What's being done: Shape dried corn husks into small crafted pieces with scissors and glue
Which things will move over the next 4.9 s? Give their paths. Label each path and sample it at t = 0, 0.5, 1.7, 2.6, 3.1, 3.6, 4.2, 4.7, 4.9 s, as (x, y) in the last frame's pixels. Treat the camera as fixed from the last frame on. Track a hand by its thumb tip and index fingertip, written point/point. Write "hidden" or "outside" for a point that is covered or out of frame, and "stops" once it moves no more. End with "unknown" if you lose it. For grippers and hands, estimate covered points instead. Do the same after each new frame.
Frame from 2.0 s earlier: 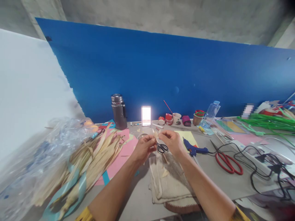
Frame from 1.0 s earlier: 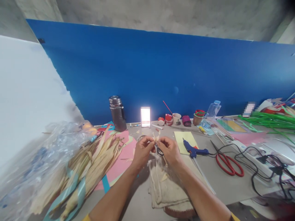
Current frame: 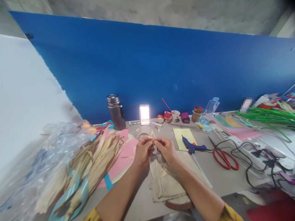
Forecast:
right hand: (154, 142)/(153, 143) (156, 141)/(156, 145) (159, 141)/(158, 145) (157, 142)/(157, 145) (157, 143)/(157, 146) (156, 144)/(156, 147) (158, 140)/(159, 143) stops

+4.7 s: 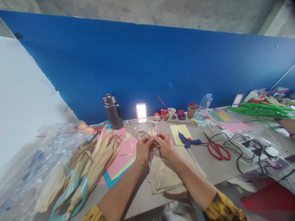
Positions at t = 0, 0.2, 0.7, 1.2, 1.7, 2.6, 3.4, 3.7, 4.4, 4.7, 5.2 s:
blue hot glue gun: (187, 141) (187, 141) (187, 141) (187, 141) (187, 141) (187, 141) (187, 141) (187, 141) (190, 139) (184, 146) (182, 147)
small corn husk petal piece: (152, 134) (152, 134) (152, 134) (153, 134) (153, 133) (162, 128) (160, 139) (156, 138) (159, 131) (164, 134) (163, 135)
left hand: (155, 138)/(152, 141) (155, 138)/(153, 141) (155, 138)/(152, 141) (157, 140)/(153, 140) (156, 139)/(150, 137) (153, 141)/(150, 142) (159, 140)/(158, 141) (158, 139)/(155, 141) (162, 132)/(159, 132) (165, 134)/(162, 136) (165, 136)/(163, 138)
right hand: (155, 137)/(156, 141) (155, 137)/(156, 141) (154, 138)/(154, 141) (155, 138)/(156, 141) (155, 136)/(156, 141) (162, 130)/(162, 134) (163, 141)/(162, 146) (171, 138)/(170, 141) (193, 142)/(188, 137) (182, 148)/(181, 146) (180, 149)/(181, 146)

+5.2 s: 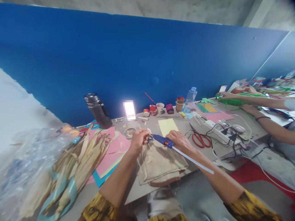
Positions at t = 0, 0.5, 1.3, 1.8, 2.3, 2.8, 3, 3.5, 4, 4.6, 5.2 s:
blue hot glue gun: (165, 141) (165, 141) (172, 132) (171, 134) (170, 136) stops
small corn husk petal piece: (149, 131) (149, 131) (142, 130) (144, 131) (149, 136) (151, 145) (151, 144) (147, 134) (138, 138) (139, 146) (138, 145)
left hand: (150, 132)/(149, 134) (150, 132)/(148, 134) (143, 130)/(141, 132) (144, 132)/(143, 134) (142, 136)/(143, 136) (137, 149)/(140, 149) (137, 150)/(138, 150) (137, 139)/(135, 140) (137, 143)/(135, 143) (138, 145)/(137, 145) (138, 146)/(136, 146)
right hand: (164, 143)/(166, 140) (165, 141)/(167, 141) (179, 133)/(175, 131) (156, 129)/(156, 133) (149, 135)/(151, 138) (152, 143)/(153, 145) (153, 144)/(153, 145) (148, 135)/(150, 136) (139, 138)/(140, 138) (140, 144)/(141, 144) (141, 144)/(139, 145)

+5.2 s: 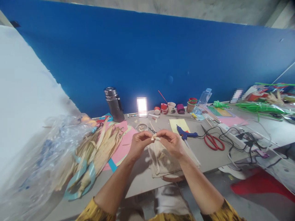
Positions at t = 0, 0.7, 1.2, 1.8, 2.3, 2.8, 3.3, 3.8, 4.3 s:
small corn husk petal piece: (155, 138) (153, 133) (150, 130) (147, 130) (147, 130) (145, 128) (145, 129) (146, 130) (149, 131)
left hand: (155, 140)/(152, 139) (153, 136)/(152, 136) (148, 133)/(149, 134) (146, 132)/(148, 131) (145, 132)/(146, 132) (143, 131)/(145, 129) (145, 131)/(145, 132) (143, 131)/(145, 131) (146, 132)/(147, 132)
right hand: (158, 138)/(156, 138) (155, 134)/(154, 137) (152, 132)/(150, 134) (150, 134)/(146, 131) (151, 132)/(145, 131) (148, 134)/(143, 130) (149, 134)/(145, 131) (149, 134)/(145, 130) (151, 129)/(151, 134)

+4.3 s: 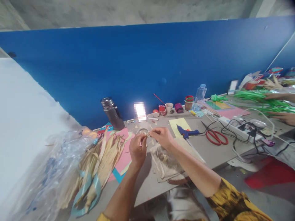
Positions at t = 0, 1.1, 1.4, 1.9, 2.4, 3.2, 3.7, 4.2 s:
small corn husk petal piece: (148, 135) (149, 135) (148, 135) (149, 136) (151, 129) (148, 136) stops

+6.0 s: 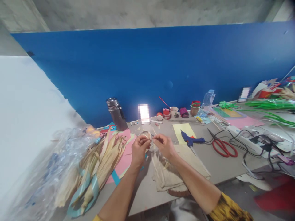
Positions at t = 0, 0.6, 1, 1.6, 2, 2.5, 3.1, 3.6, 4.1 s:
small corn husk petal piece: (151, 138) (152, 137) (151, 137) (150, 137) (151, 138) (151, 139) (152, 138) (139, 132) (138, 133)
left hand: (151, 141)/(146, 139) (151, 141)/(145, 136) (151, 141)/(146, 136) (153, 142)/(147, 137) (154, 143)/(148, 137) (151, 144)/(150, 141) (153, 142)/(150, 141) (145, 137)/(142, 137) (143, 137)/(141, 137)
right hand: (154, 140)/(152, 141) (154, 141)/(153, 143) (152, 142)/(152, 143) (153, 142)/(153, 143) (152, 142)/(153, 144) (152, 143)/(152, 144) (153, 141)/(152, 143) (168, 130)/(167, 132) (166, 154)/(164, 155)

